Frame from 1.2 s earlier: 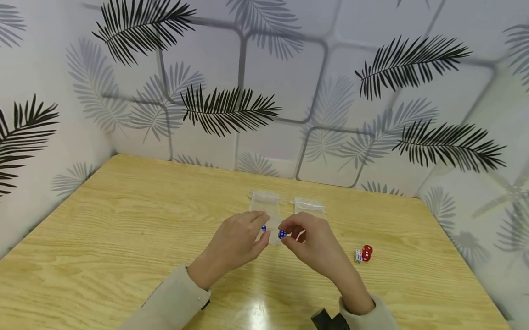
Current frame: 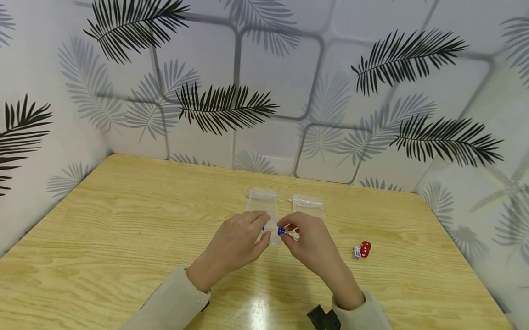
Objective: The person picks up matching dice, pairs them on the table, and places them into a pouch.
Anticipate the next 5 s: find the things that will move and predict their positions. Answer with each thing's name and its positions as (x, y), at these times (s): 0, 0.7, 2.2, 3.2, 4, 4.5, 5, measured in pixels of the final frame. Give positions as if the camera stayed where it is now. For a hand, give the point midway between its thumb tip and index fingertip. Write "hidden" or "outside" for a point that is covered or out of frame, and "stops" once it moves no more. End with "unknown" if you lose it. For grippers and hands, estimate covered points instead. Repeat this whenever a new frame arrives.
blue die: (281, 231) (273, 231) (279, 236) (273, 235) (274, 248) (262, 258) (262, 266)
blue die: (263, 229) hidden hidden (258, 238) (259, 253) (250, 259) (249, 265)
sheer white drawstring pouch: (272, 230) (274, 231) (274, 228) (268, 226) (266, 236) (259, 243) (258, 247)
left hand: (270, 221) (270, 220) (268, 218) (258, 208) (243, 218) (229, 222) (221, 227)
right hand: (280, 226) (281, 225) (286, 214) (291, 212) (298, 219) (294, 223) (296, 228)

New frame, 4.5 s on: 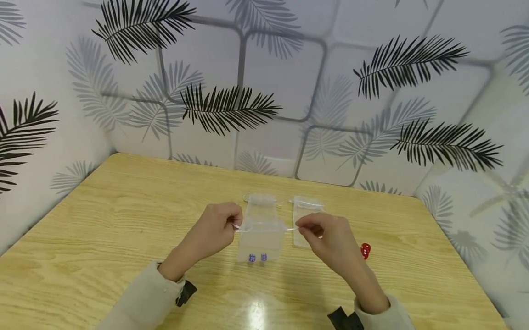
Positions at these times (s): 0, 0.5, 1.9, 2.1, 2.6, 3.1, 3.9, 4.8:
blue die: (264, 258) (263, 265) (249, 254) (240, 251) (230, 246) (219, 242) (204, 232) (209, 225)
blue die: (252, 258) (251, 264) (237, 253) (228, 251) (218, 247) (207, 242) (193, 231) (200, 222)
sheer white drawstring pouch: (260, 242) (260, 247) (244, 239) (237, 236) (224, 232) (213, 225) (200, 217) (211, 210)
left hand: (231, 221) (223, 226) (196, 212) (191, 210) (178, 209) (166, 200) (164, 186) (178, 189)
right hand: (296, 223) (297, 228) (294, 220) (287, 216) (273, 208) (259, 201) (241, 191) (245, 192)

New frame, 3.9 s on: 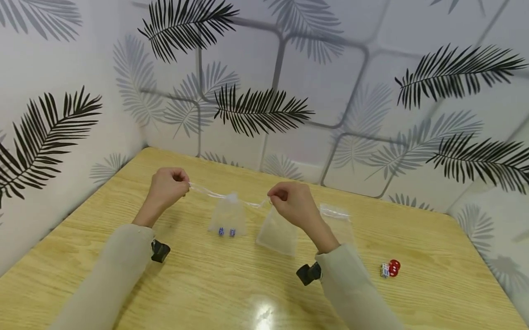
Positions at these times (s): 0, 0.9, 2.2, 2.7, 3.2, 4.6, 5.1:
blue die: (222, 231) (227, 222) stops
sheer white drawstring pouch: (229, 217) (239, 210) stops
left hand: (195, 184) (206, 188) (235, 198) (268, 210) (278, 229) (274, 235) (273, 236)
right hand: (271, 194) (272, 195) (299, 204) (326, 219) (361, 237) (389, 264) (391, 262)

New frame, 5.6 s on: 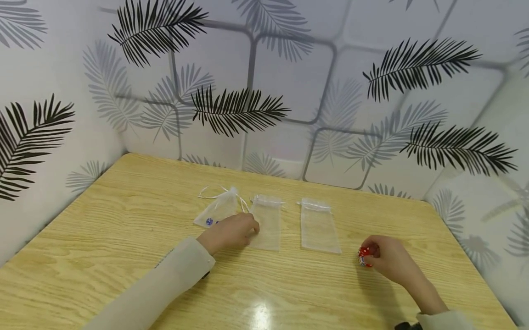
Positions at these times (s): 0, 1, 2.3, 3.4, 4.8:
red die: (365, 251) (294, 278) (279, 290) stops
right hand: (354, 248) (292, 272) (297, 275) (358, 256) (363, 255)

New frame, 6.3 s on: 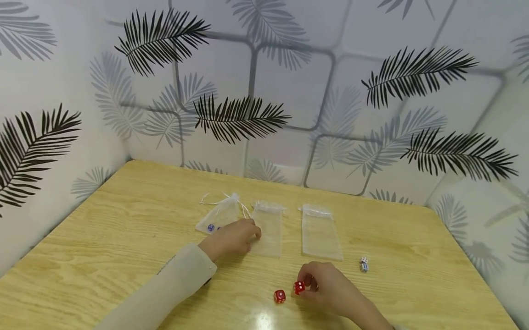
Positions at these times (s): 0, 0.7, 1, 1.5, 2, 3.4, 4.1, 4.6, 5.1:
sheer white drawstring pouch: (268, 229) (268, 229) (268, 229) (268, 231) (265, 234) (273, 232) (286, 233) (292, 238) (293, 235)
red die: (299, 287) (292, 296) stops
left hand: (257, 237) (257, 234) (257, 237) (257, 237) (254, 236) (262, 229) (273, 229) (277, 236) (280, 240)
right hand: (298, 281) (289, 290) (289, 291) (291, 292) (297, 278) (295, 221) (298, 214) (301, 211) (305, 205)

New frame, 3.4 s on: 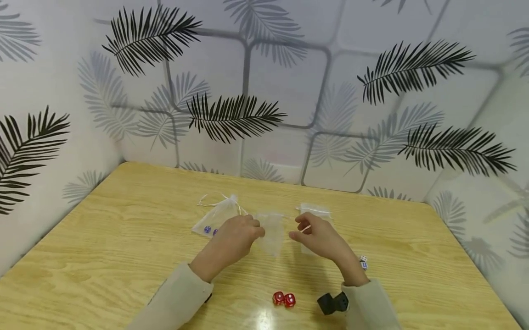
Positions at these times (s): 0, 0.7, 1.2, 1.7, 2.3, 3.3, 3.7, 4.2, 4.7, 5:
sheer white drawstring pouch: (270, 233) (283, 234) (289, 238) (290, 235) (288, 234) (283, 237) (282, 237) (279, 235) stops
left hand: (259, 230) (270, 230) (274, 237) (277, 241) (272, 224) (268, 209) (267, 214) (269, 214) (269, 215) (272, 219)
right hand: (292, 221) (296, 214) (298, 211) (302, 205) (300, 204) (290, 210) (288, 211) (285, 218) (287, 219) (289, 216)

